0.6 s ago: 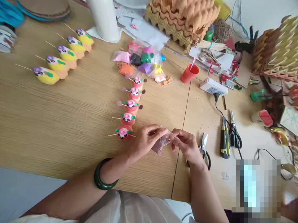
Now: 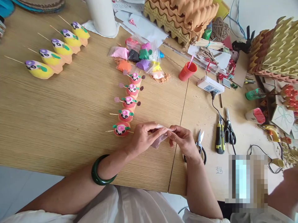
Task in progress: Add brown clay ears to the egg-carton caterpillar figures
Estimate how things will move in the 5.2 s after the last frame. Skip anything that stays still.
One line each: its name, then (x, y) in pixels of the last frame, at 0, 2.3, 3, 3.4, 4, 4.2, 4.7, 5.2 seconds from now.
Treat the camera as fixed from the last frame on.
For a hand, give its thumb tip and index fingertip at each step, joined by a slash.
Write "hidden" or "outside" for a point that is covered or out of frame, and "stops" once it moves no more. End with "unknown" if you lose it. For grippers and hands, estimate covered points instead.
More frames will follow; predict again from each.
small plastic bag of brown clay: (160, 138) (143, 53) (140, 58) stops
left hand: (166, 128)/(165, 134) (166, 135)/(162, 143) (167, 129)/(166, 138) (163, 120)/(164, 128) (164, 120)/(163, 131) (165, 122)/(165, 130) (164, 121)/(165, 131) (162, 120)/(161, 131)
right hand: (166, 134)/(167, 136) (152, 50)/(154, 54) (172, 113)/(174, 109) (161, 127)/(161, 123) (162, 127)/(162, 124) (162, 126)/(162, 126) (163, 125)/(162, 124) (161, 127)/(160, 124)

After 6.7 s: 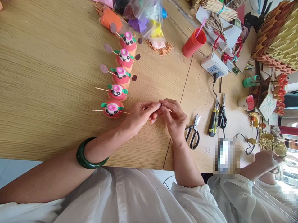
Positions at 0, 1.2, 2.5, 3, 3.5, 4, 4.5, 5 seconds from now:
small piece of brown clay: (162, 105) (159, 105) (171, 102) (168, 107) (166, 107) (168, 108) (166, 109) (164, 110)
left hand: (164, 103)/(159, 114) (159, 103)/(166, 97) (163, 103)/(164, 104) (164, 106)/(166, 114) (168, 104)/(164, 112) (165, 103)/(164, 111) (167, 106)/(166, 110) (165, 99)/(164, 114)
right hand: (161, 108)/(160, 103) (160, 109)/(160, 106) (174, 101)/(170, 100) (167, 107)/(171, 99) (168, 109)/(167, 97) (172, 104)/(166, 108) (169, 104)/(163, 114) (166, 108)/(163, 109)

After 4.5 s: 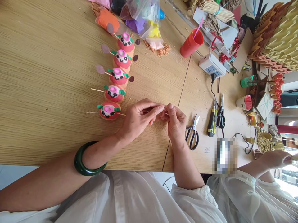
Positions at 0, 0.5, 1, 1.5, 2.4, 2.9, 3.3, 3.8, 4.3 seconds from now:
left hand: (166, 107)/(165, 111) (164, 100)/(163, 114) (167, 110)/(168, 109) (165, 108)/(169, 106) (164, 112)/(164, 109) (159, 105)/(162, 106) (162, 108)/(162, 112) (161, 124)/(163, 125) unknown
right hand: (168, 104)/(162, 115) (165, 109)/(162, 109) (168, 105)/(164, 117) (169, 104)/(164, 116) (165, 105)/(162, 113) (167, 103)/(163, 103) (171, 100)/(165, 106) (170, 101)/(166, 101) (172, 103)/(164, 102)

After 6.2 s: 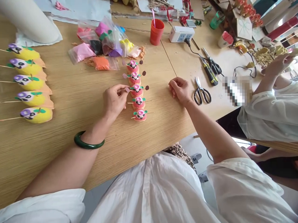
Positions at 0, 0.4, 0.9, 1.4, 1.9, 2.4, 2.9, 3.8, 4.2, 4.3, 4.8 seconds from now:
red egg-carton caterpillar strip: (136, 91) (136, 91) (136, 91) (136, 91) (136, 91) (136, 91) (136, 91) (146, 100) (147, 104) (149, 104) (155, 108)
left hand: (128, 89)/(131, 91) (126, 92)/(130, 93) (125, 93)/(130, 92) (125, 94)/(131, 93) (126, 94)/(131, 94) (129, 94)/(134, 95) (126, 94)/(131, 93) (154, 122)/(144, 118) (158, 125)/(147, 121) (158, 127)/(147, 122) (162, 143)/(161, 141)
right hand: (168, 79)/(170, 86) (168, 76)/(171, 85) (168, 75)/(172, 83) (169, 76)/(173, 83) (170, 77)/(172, 84) (169, 75)/(170, 82) (172, 75)/(172, 78) (179, 106)/(177, 102) (180, 124)/(176, 121) (181, 126)/(176, 122) (180, 137)/(177, 132)

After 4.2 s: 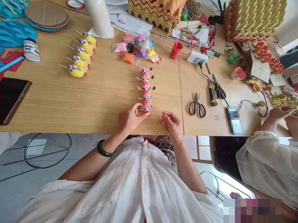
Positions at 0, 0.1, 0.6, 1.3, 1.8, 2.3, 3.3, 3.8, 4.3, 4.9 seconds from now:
left hand: (148, 113)/(142, 107) (147, 114)/(142, 108) (143, 122)/(144, 123) (155, 124)/(150, 133) (155, 124)/(149, 133) (156, 124)/(152, 132) (157, 125)/(151, 133) (156, 125)/(151, 132) (154, 126)/(155, 125) (154, 126)/(155, 128)
right hand: (164, 114)/(163, 114) (163, 116)/(162, 114) (159, 122)/(159, 121) (154, 128)/(153, 125) (154, 127)/(153, 125) (155, 127)/(154, 124) (155, 128)/(154, 125) (155, 127)/(155, 125) (155, 125)/(153, 130) (158, 124)/(154, 130)

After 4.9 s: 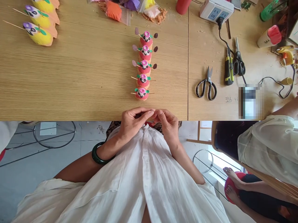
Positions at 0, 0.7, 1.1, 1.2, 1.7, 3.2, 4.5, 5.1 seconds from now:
right hand: (158, 110)/(154, 117) (159, 111)/(156, 115) (154, 113)/(153, 117) (154, 112)/(154, 117) (153, 113)/(152, 117) (151, 113)/(149, 117) (149, 113)/(148, 118) (149, 111)/(148, 118)

